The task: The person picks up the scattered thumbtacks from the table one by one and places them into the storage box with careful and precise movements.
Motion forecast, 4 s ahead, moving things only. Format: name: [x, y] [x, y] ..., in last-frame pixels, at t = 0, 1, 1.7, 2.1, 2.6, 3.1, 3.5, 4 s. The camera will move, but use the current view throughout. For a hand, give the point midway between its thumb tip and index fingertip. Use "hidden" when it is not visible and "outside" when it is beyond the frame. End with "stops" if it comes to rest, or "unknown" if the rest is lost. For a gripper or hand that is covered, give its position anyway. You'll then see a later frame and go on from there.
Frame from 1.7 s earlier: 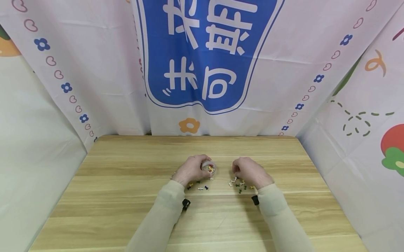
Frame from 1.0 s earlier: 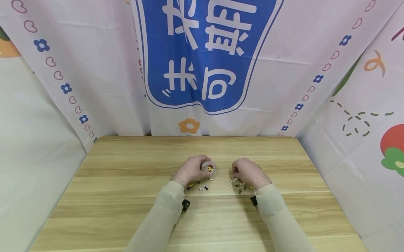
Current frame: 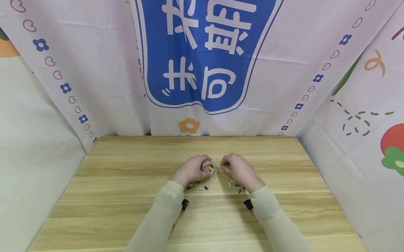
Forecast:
white thumbtack: [222, 167] [213, 168] hidden hidden hidden hidden hidden hidden
right hand: [216, 167] [208, 168] [215, 166] [222, 169] [231, 175] [233, 178] [233, 176] [232, 173]

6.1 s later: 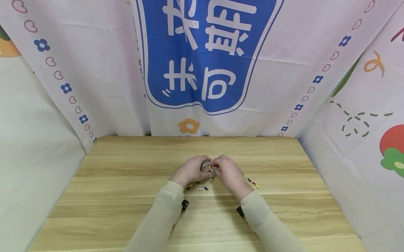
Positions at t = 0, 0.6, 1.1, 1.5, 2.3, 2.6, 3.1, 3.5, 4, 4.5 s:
white thumbtack: [235, 180] [235, 180] [235, 180] [235, 180] [234, 179] [233, 179] [228, 173] [223, 167] [217, 165] hidden
right hand: [206, 168] [213, 168] [223, 172] [229, 176] [230, 180] [229, 178] [223, 174] [219, 169] [212, 165] [206, 164]

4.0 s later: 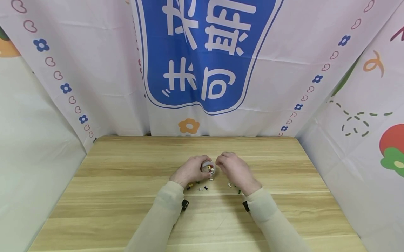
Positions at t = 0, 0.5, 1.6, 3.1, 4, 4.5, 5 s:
white thumbtack: [232, 182] [232, 182] [232, 182] [231, 181] [224, 172] [215, 168] [210, 167]
right hand: [212, 165] [206, 164] [215, 168] [226, 181] [220, 172] [210, 169] [205, 167]

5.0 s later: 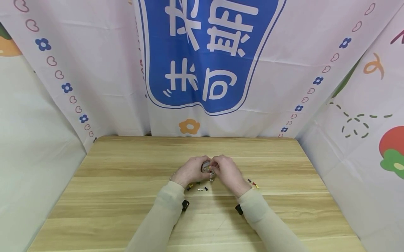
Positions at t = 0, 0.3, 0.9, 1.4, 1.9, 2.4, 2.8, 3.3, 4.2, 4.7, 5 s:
white thumbtack: [230, 186] [230, 186] [230, 186] [230, 185] [230, 184] [228, 181] [226, 176] [221, 170] [212, 166] hidden hidden
right hand: [206, 167] [207, 166] [216, 173] [225, 183] [226, 186] [224, 182] [221, 178] [216, 171] [207, 166] [219, 164] [226, 165]

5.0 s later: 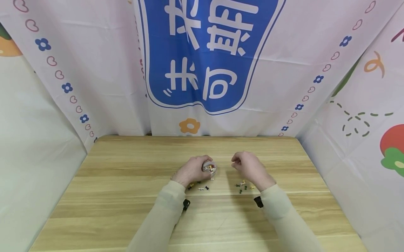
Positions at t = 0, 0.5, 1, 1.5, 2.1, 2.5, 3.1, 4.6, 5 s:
dark blue thumbtack: [250, 179] [250, 179] [250, 179] [249, 178] [246, 174] [242, 169] [231, 164] [212, 165] [210, 170]
right hand: [227, 164] [237, 169] [243, 176] [244, 179] [243, 175] [237, 170] [226, 163] [206, 165] [215, 166]

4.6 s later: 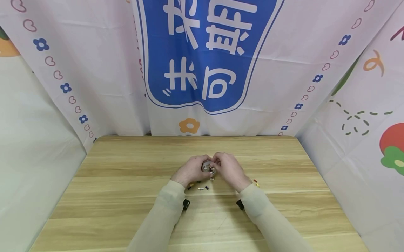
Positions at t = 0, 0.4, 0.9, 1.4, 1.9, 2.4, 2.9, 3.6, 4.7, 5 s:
green thumbtack: [238, 185] [238, 185] [238, 185] [238, 185] [237, 185] [235, 183] [230, 177] [221, 167] [211, 169] [211, 169]
right hand: [206, 164] [215, 166] [224, 172] [231, 181] [231, 186] [231, 184] [226, 178] [215, 168] [210, 165] [217, 166]

